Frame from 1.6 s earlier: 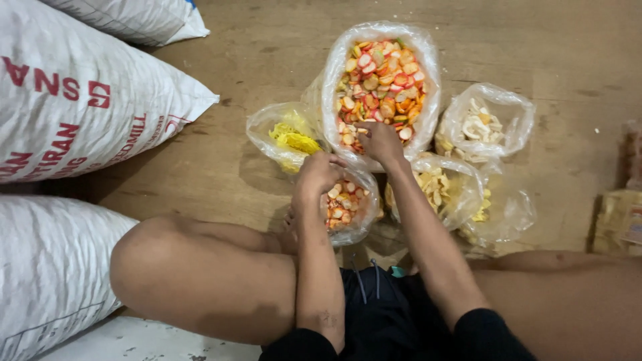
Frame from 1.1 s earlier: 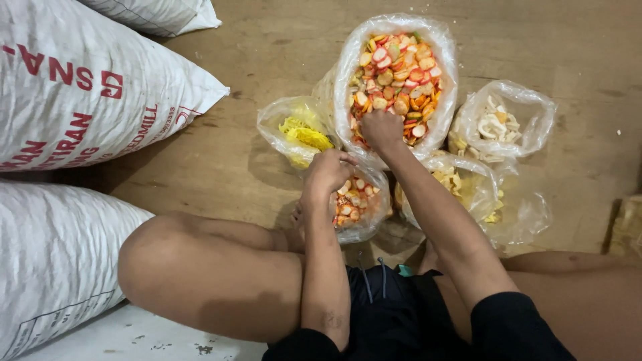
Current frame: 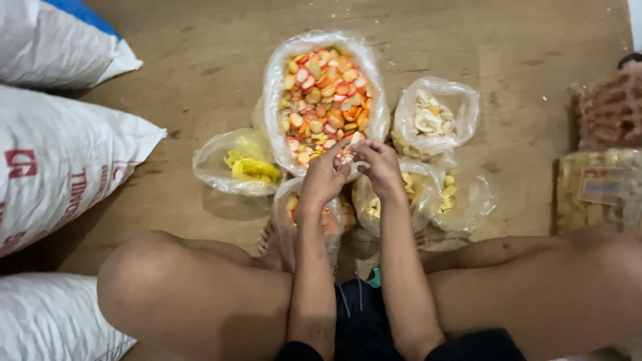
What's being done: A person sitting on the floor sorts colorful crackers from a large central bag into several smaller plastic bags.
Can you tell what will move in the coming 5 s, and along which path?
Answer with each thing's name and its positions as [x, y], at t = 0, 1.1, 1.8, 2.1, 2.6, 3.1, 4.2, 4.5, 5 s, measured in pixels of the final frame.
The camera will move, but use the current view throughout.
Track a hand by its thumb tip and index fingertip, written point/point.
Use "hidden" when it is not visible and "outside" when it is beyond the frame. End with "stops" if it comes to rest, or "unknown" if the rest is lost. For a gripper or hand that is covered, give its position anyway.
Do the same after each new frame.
white cracker piece: hidden hidden hidden hidden [313, 164] [331, 165] hidden hidden hidden
left hand: [345, 169]/[348, 143] [294, 167]/[280, 139] [283, 172]/[273, 145] [284, 174]/[276, 145] [303, 172]/[300, 159] [326, 172]/[327, 167] [327, 153]/[323, 135] [300, 157]/[294, 140] [288, 162]/[283, 145]
right hand: [353, 147]/[356, 147] [327, 159]/[324, 146] [331, 163]/[348, 155] [335, 162]/[350, 156] [327, 161]/[325, 159] [340, 170]/[338, 165] [369, 139]/[375, 123] [341, 162]/[343, 155] [336, 160]/[345, 155]

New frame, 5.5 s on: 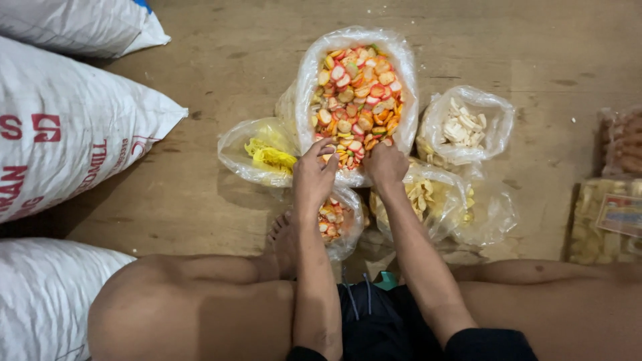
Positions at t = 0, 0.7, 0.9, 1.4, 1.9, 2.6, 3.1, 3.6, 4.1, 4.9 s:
left hand: [337, 159]/[334, 142] [337, 161]/[334, 144] [342, 161]/[339, 142] [377, 175]/[376, 161] [419, 163]/[421, 133] [380, 167]/[369, 144] [333, 169]/[326, 152] [327, 172]/[322, 156] [330, 172]/[327, 155] [402, 172]/[405, 146]
right hand: [368, 158]/[380, 159] [369, 158]/[378, 159] [381, 157]/[382, 156] [386, 154]/[380, 156] [423, 140]/[419, 141] [408, 136]/[405, 127] [340, 153]/[336, 148] [333, 152]/[339, 153] [338, 152]/[341, 154] [420, 146]/[415, 147]

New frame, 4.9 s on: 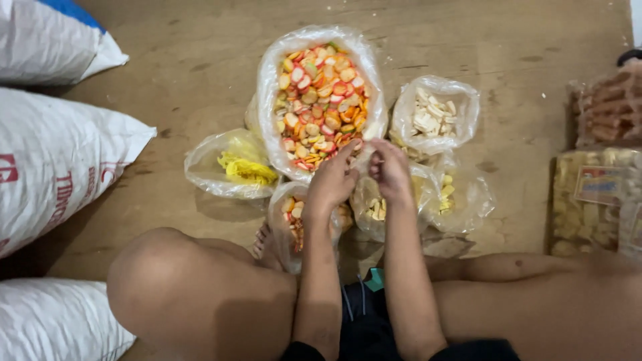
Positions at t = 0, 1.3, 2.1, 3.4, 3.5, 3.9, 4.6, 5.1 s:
orange cracker: hidden hidden hidden hidden hidden hidden [294, 195] [305, 220]
left hand: [357, 174]/[358, 145] [295, 191]/[294, 170] [341, 197]/[353, 178] [297, 189]/[297, 176] [296, 188]/[296, 177] [294, 187]/[296, 174] [293, 203]/[297, 210] [304, 224]/[304, 224]
right hand: [377, 142]/[373, 143] [310, 160]/[303, 154] [359, 175]/[362, 179] [310, 164]/[306, 158] [310, 164]/[310, 159] [312, 158]/[308, 154] [301, 193]/[301, 196] [314, 229]/[310, 219]

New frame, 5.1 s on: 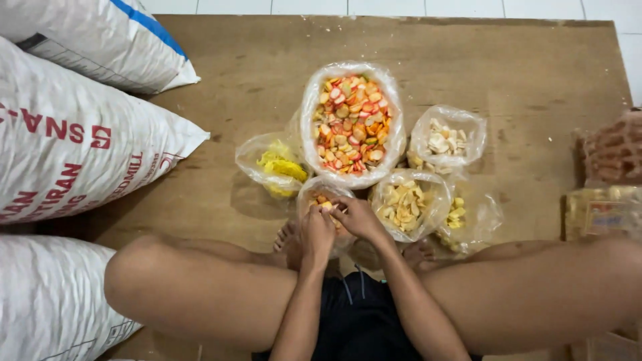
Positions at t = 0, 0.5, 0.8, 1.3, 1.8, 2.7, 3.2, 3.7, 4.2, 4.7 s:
left hand: [325, 210]/[324, 212] [341, 205]/[341, 206] [344, 201]/[346, 198] [343, 198]/[341, 184] [343, 200]/[342, 187] [336, 180]/[337, 175] [333, 199]/[333, 199] [334, 190]/[335, 185] [337, 185]/[338, 171] [330, 186]/[331, 177]
right hand: [334, 213]/[331, 205] [360, 167]/[359, 162] [351, 171]/[349, 166] [341, 169]/[345, 166] [341, 171]/[342, 167] [350, 180]/[349, 179] [339, 201]/[339, 202] [360, 173]/[358, 162] [353, 159]/[351, 148] [354, 157]/[357, 156]

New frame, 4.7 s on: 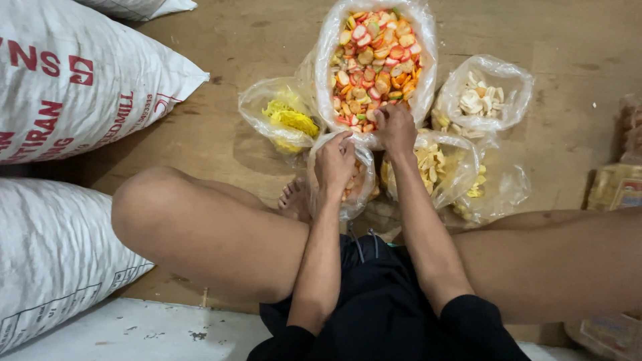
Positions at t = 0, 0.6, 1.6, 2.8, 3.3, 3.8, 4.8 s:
pale round cracker: [372, 115] [351, 145] hidden hidden hidden hidden hidden
left hand: [351, 144]/[353, 134] [345, 148]/[344, 142] [359, 147]/[362, 138] [356, 153]/[352, 143] [353, 164]/[354, 155] [351, 145]/[355, 140] [410, 159]/[409, 135]
right hand: [378, 114]/[380, 113] [361, 147]/[360, 144] [377, 121]/[382, 122] [361, 151]/[364, 142] [371, 119]/[373, 107] [369, 111]/[371, 104] [425, 138]/[427, 136]

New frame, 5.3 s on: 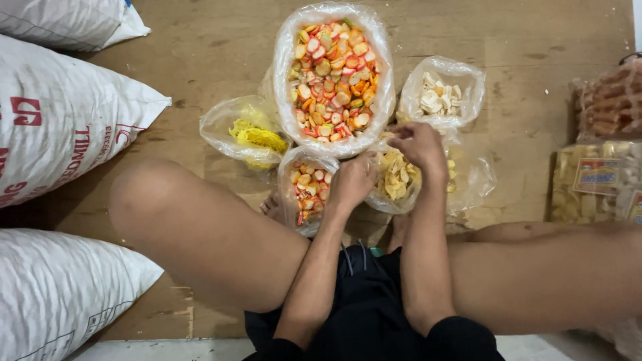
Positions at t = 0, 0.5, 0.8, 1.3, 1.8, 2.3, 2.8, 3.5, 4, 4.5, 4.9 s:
left hand: [373, 170]/[375, 156] [328, 161]/[327, 151] [307, 158]/[306, 149] [320, 181]/[317, 183] [315, 175]/[315, 172] [315, 162]/[313, 154] [318, 183]/[318, 180] [319, 159]/[318, 145] [316, 156]/[314, 143] [322, 188]/[319, 183] [318, 176]/[319, 166]
right hand: [388, 148]/[391, 135] [358, 128]/[359, 120] [354, 128]/[354, 123] [320, 177]/[320, 173] [329, 137]/[326, 124] [336, 141]/[335, 131] [327, 175]/[324, 169] [352, 128]/[353, 126] [356, 127]/[358, 126] [328, 178]/[332, 177] [347, 131]/[348, 115]

